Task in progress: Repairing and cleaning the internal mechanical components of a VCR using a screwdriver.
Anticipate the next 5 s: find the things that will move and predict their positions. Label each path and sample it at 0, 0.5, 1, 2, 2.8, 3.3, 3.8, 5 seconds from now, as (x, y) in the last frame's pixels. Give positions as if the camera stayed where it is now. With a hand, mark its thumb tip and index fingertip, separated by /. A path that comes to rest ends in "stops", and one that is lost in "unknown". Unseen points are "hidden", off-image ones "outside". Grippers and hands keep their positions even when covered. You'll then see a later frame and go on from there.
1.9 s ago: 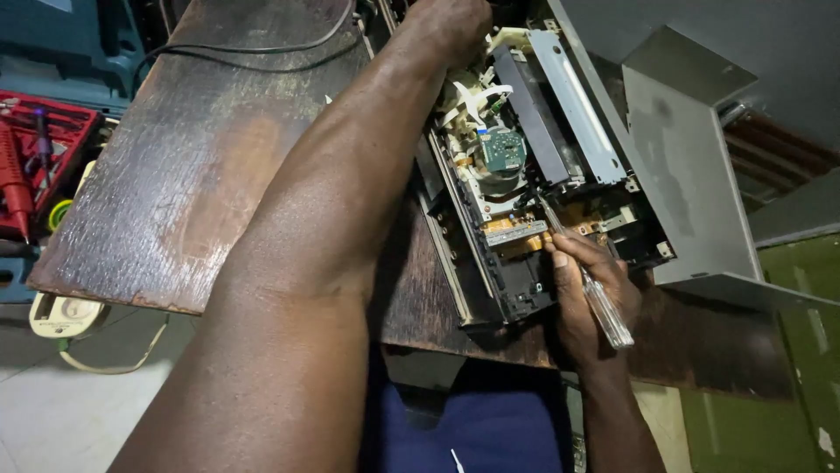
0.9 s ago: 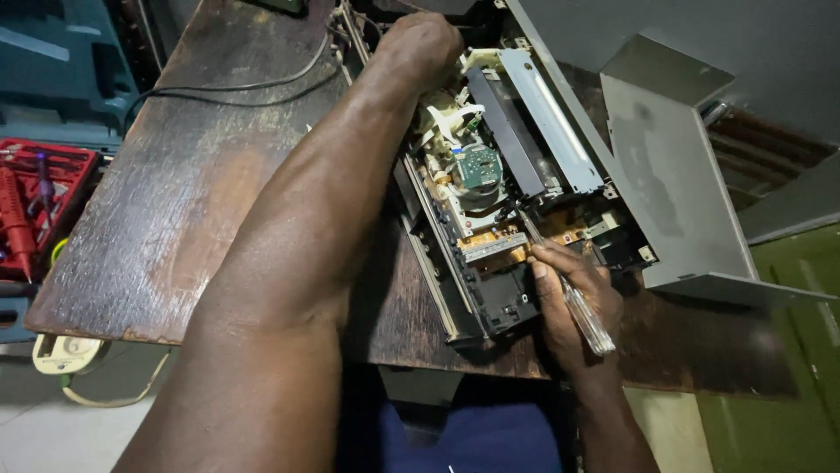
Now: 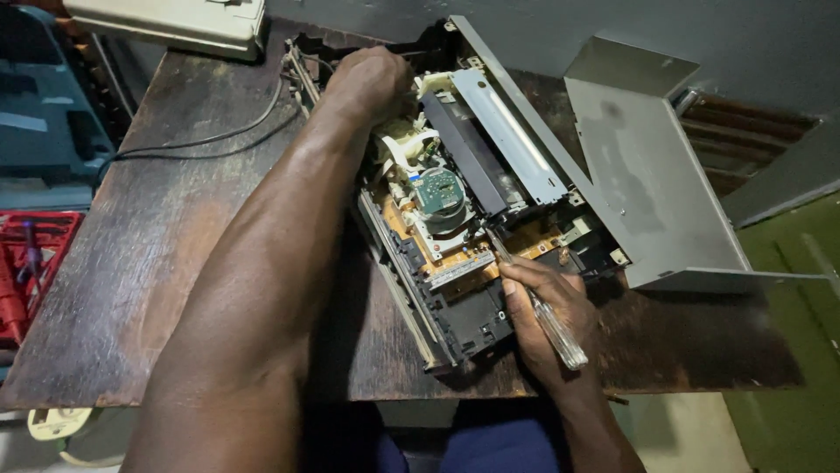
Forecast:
left hand: (414, 112)/(401, 96) (408, 109)/(392, 106) (408, 110)/(388, 101) (400, 102)/(391, 94) (399, 103)/(393, 99) (398, 108)/(392, 101) (394, 102)/(389, 93) (393, 82)/(398, 86)

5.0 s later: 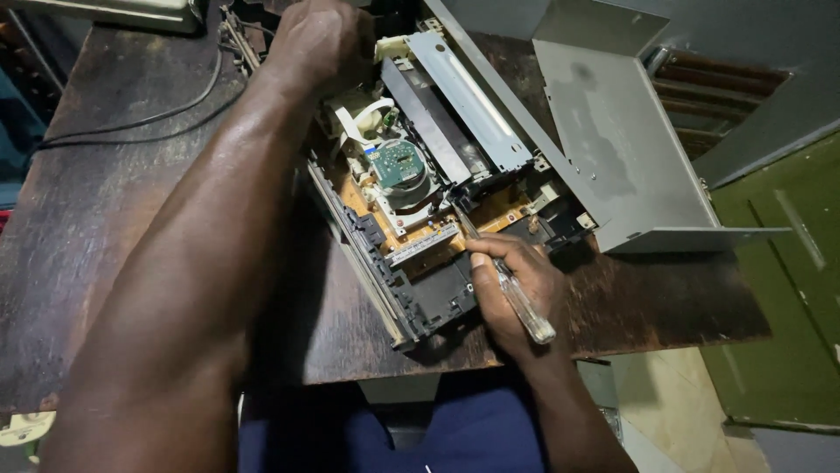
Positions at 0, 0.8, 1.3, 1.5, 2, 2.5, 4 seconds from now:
left hand: (348, 51)/(355, 55) (369, 69)/(380, 62) (360, 66)/(374, 59) (362, 52)/(369, 65) (358, 63)/(367, 58) (365, 46)/(374, 57) (364, 47)/(373, 61)

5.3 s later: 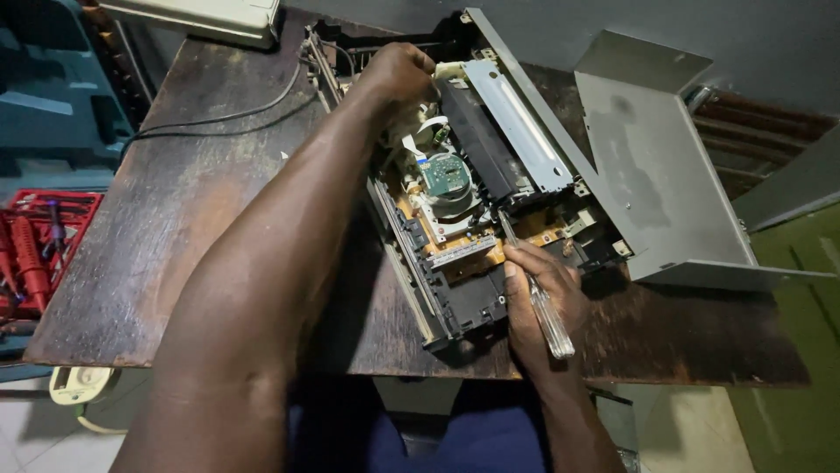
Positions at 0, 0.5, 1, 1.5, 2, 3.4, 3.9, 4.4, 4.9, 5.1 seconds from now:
left hand: (434, 96)/(439, 77) (444, 98)/(426, 96) (414, 65)/(417, 71) (412, 64)/(416, 63) (409, 63)/(433, 66) (434, 81)/(442, 78) (435, 94)/(433, 90) (418, 72)/(424, 82) (441, 93)/(437, 98) (446, 104)/(441, 90)

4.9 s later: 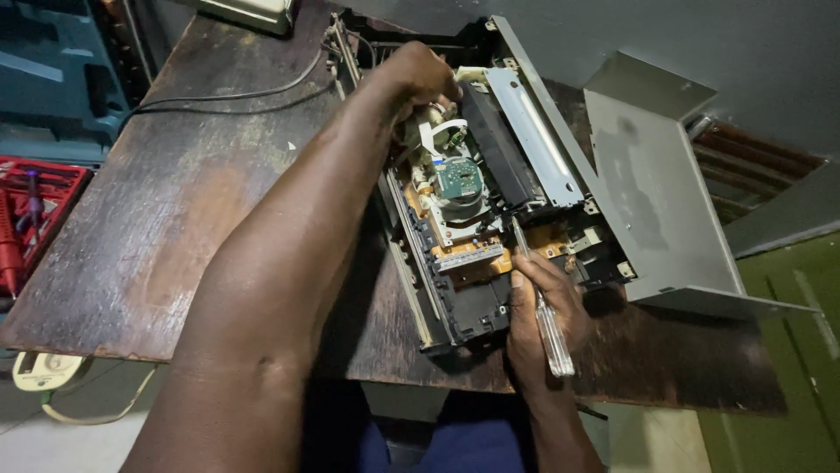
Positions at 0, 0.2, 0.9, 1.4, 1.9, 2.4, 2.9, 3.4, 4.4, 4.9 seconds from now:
left hand: (457, 96)/(451, 100) (461, 106)/(458, 92) (458, 117)/(460, 85) (458, 117)/(458, 86) (467, 116)/(458, 82) (469, 116)/(459, 81) (444, 108)/(462, 84) (462, 114)/(460, 81) (456, 99)/(460, 87) (460, 104)/(467, 83)

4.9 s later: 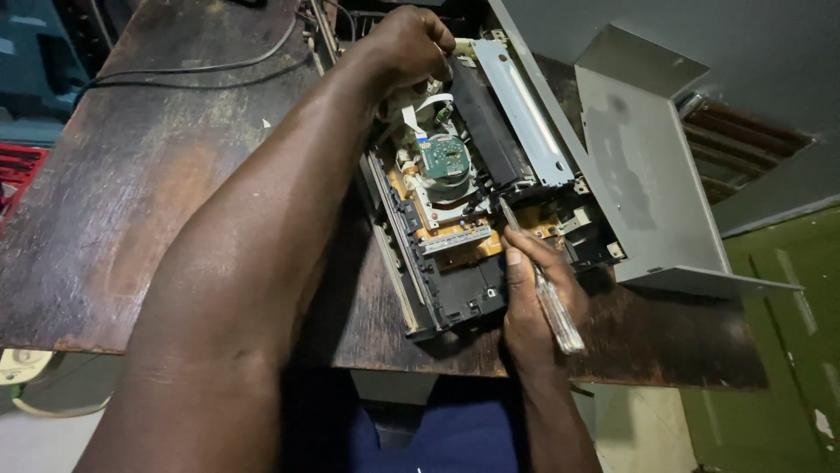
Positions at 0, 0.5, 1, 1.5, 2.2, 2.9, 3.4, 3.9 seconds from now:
left hand: (446, 78)/(453, 55) (445, 72)/(459, 50) (447, 66)/(442, 71) (431, 70)/(425, 79) (444, 77)/(421, 86) (430, 77)/(430, 79) (424, 74)/(426, 78) (417, 77)/(427, 70)

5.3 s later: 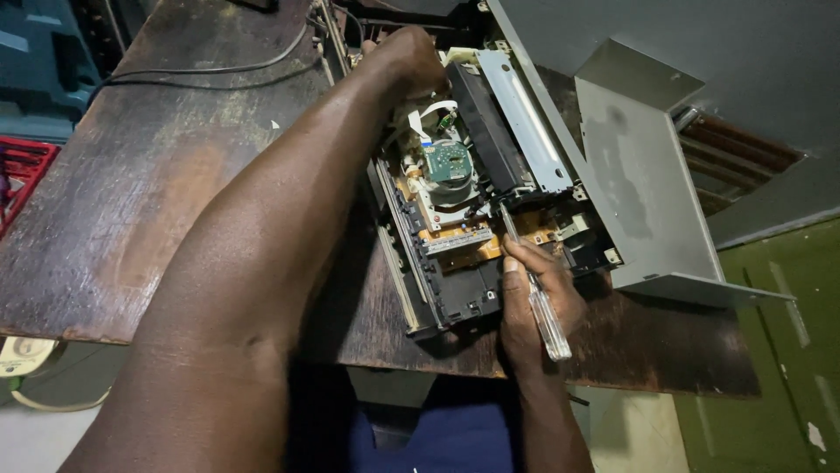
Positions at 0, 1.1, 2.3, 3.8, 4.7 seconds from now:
left hand: (446, 88)/(435, 69) (449, 87)/(432, 82) (446, 84)/(431, 76) (449, 86)/(433, 71) (458, 87)/(434, 88)
right hand: (513, 261)/(511, 243) (509, 263)/(506, 245) (504, 259)/(503, 239) stops

